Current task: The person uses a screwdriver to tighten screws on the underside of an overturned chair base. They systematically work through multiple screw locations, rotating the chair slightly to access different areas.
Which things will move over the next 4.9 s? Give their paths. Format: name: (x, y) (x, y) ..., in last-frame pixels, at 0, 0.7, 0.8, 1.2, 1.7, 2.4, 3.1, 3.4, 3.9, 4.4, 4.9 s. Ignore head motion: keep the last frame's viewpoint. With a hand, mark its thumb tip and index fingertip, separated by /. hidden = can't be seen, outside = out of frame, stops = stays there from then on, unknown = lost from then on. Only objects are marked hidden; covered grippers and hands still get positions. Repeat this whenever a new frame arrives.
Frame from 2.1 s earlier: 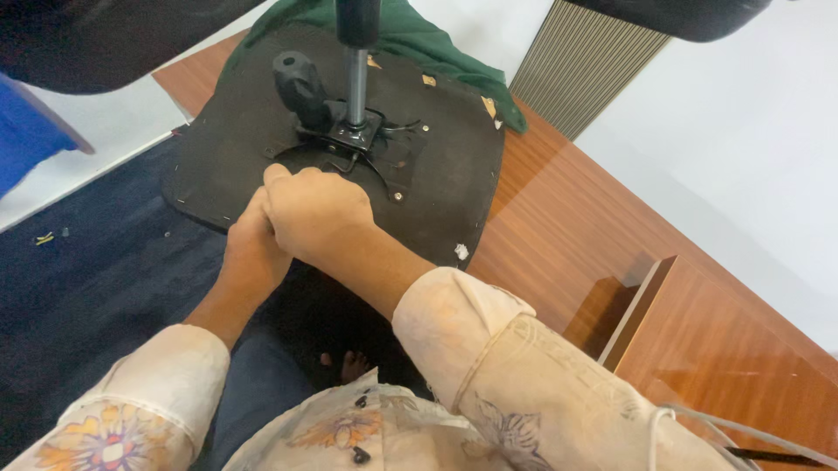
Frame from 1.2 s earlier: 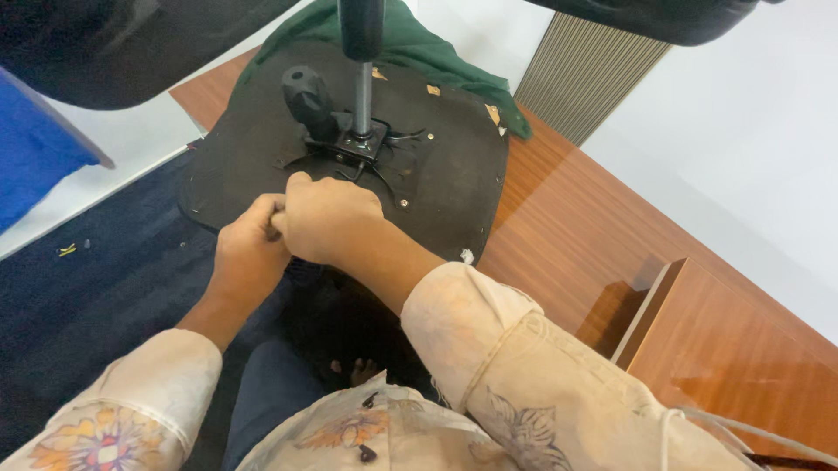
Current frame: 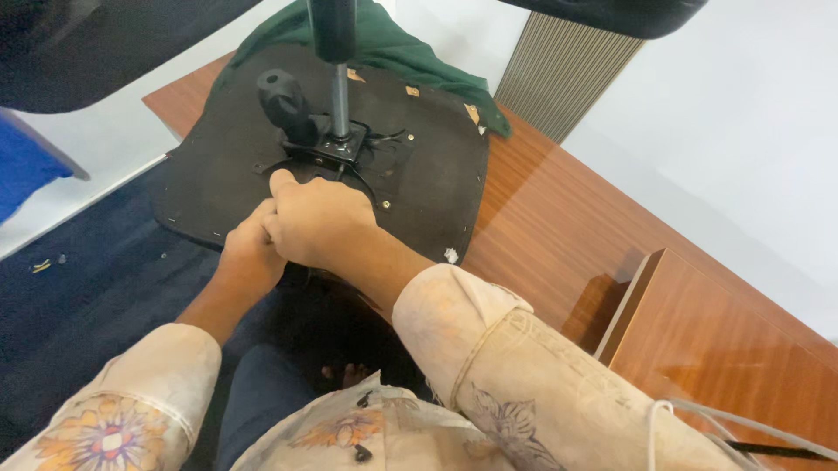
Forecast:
left hand: (293, 229)/(294, 210) (288, 230)/(294, 208) (293, 229)/(299, 214) (291, 230)/(295, 217) (284, 235)/(289, 227) (290, 222)/(287, 208) (291, 228)/(291, 214) (298, 237)/(303, 218) (293, 228)/(297, 209) (298, 235)/(299, 212) (292, 220)/(295, 204)
right hand: (275, 223)/(293, 204) (288, 234)/(275, 207) (284, 233)/(270, 208) (284, 227)/(281, 200) (277, 234)/(272, 209) (274, 221)/(277, 202) (274, 218)/(288, 206) (285, 244)/(268, 207) (278, 233)/(277, 206) (287, 252)/(269, 207) (276, 233)/(282, 204)

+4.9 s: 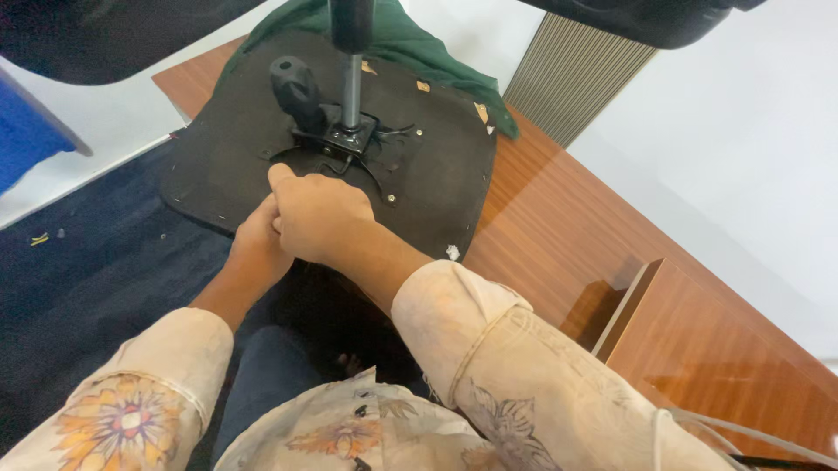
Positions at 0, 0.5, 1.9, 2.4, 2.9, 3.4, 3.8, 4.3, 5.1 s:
left hand: (297, 214)/(301, 198) (299, 223)/(295, 205) (303, 227)/(298, 207) (286, 219)/(281, 210) (293, 228)/(292, 216) (293, 229)/(288, 222) (291, 221)/(283, 212) (291, 224)/(284, 212) (293, 234)/(290, 221)
right hand: (281, 227)/(289, 197) (289, 241)/(273, 196) (285, 238)/(272, 203) (281, 228)/(279, 209) (285, 246)/(278, 206) (276, 222)/(279, 205) (279, 228)/(272, 200) (284, 237)/(273, 206) (388, 171)/(406, 173)

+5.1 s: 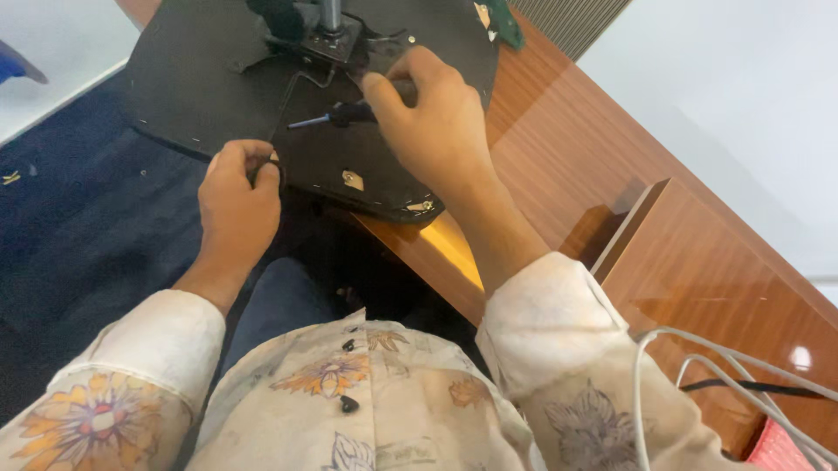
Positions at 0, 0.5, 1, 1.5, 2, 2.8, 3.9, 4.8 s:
black-handled screwdriver: (356, 111) (402, 155) (396, 166) (452, 192) (455, 215) (448, 212) hidden hidden
left hand: (270, 165)/(266, 150) (365, 200)/(360, 160) (354, 226)/(354, 183) (353, 225)/(358, 197) (377, 217)/(370, 194) (379, 203)/(373, 198) (422, 188)/(413, 183) (416, 184)/(416, 172)
right hand: (370, 81)/(392, 86) (404, 138)/(422, 141) (385, 159)/(407, 154) (466, 176)/(480, 183) (481, 200)/(489, 210) (460, 227)/(466, 204) (419, 186)/(433, 169) (404, 161)/(421, 155)

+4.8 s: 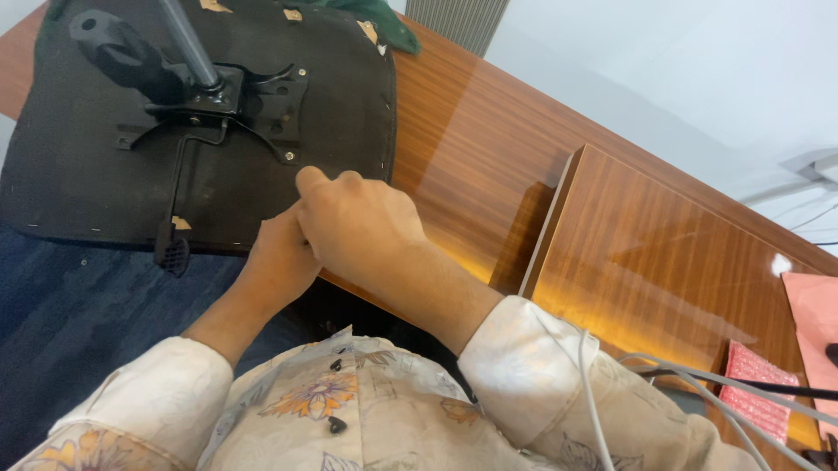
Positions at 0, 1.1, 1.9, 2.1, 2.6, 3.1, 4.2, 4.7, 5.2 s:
black-handled screwdriver: hidden (303, 247) (307, 180) (310, 184) (308, 195) (314, 206) hidden hidden hidden
left hand: (334, 227)/(333, 214) (316, 270)/(304, 224) (321, 412)/(317, 405) (335, 408)/(318, 402) (319, 414)/(316, 409) (295, 403)/(304, 411) (328, 239)/(319, 222) (327, 248)/(316, 240) (325, 244)/(323, 246)
right hand: (305, 215)/(322, 203) (314, 243)/(297, 205) (306, 187)/(311, 168) (310, 194)/(317, 176) (312, 191)/(314, 174) (320, 196)/(318, 164) (288, 227)/(305, 207) (306, 267)/(293, 239) (300, 269)/(279, 239)

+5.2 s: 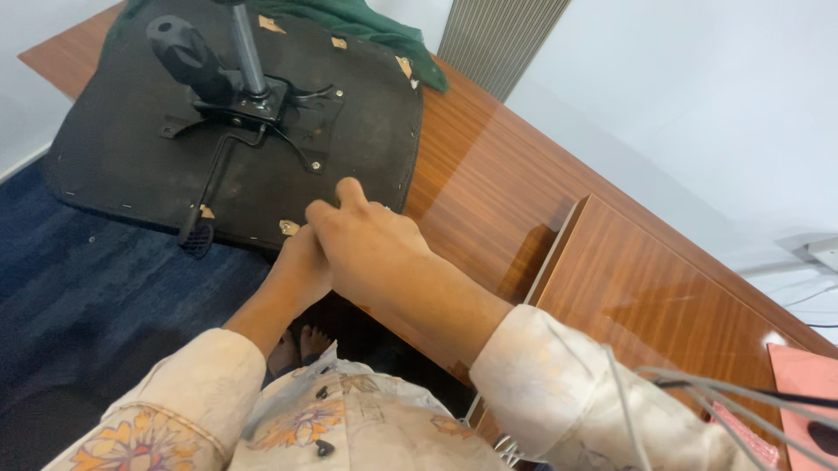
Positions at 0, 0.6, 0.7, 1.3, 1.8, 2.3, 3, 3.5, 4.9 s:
black-handled screwdriver: hidden hidden hidden hidden hidden (335, 205) (338, 204) (350, 215) hidden
left hand: (356, 240)/(352, 242) (354, 236)/(351, 221) (352, 240)/(352, 225) (340, 235)/(339, 220) (358, 238)/(347, 210) (471, 343)/(467, 304) (518, 446)/(527, 404) outside (340, 223)/(325, 224)
right hand: (338, 256)/(323, 226) (323, 238)/(321, 208) (328, 255)/(322, 212) (335, 244)/(333, 198) (307, 206)/(318, 176) (322, 168)/(319, 142) (329, 162)/(325, 127) (340, 180)/(346, 163) (323, 225)/(312, 215)

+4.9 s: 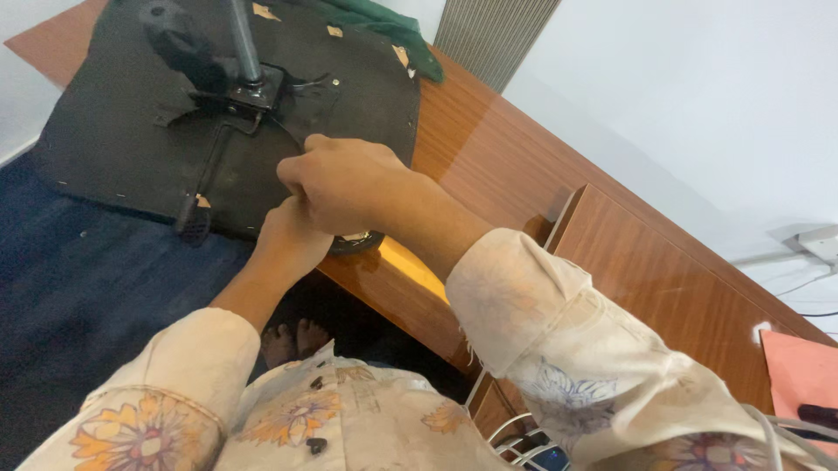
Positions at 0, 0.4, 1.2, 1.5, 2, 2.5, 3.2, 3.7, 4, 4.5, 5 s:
black-handled screwdriver: hidden hidden (323, 218) (324, 219) hidden hidden (322, 212) (312, 213) (313, 204) (307, 208) (302, 211)
left hand: (331, 210)/(317, 212) (333, 214)/(321, 209) (341, 217)/(334, 214) (338, 216)/(338, 194) (339, 217)/(329, 206) (344, 218)/(331, 206) (332, 221)/(332, 210) (338, 215)/(326, 196) (327, 209)/(324, 189) (324, 211)/(324, 180) (330, 202)/(316, 184)
right hand: (312, 208)/(301, 197) (307, 209)/(306, 186) (332, 228)/(315, 186) (332, 213)/(335, 186) (334, 224)/(325, 195) (328, 224)/(314, 202) (334, 226)/(323, 199) (305, 189)/(337, 191) (327, 218)/(321, 191) (320, 213)/(320, 175) (296, 191)/(316, 178)

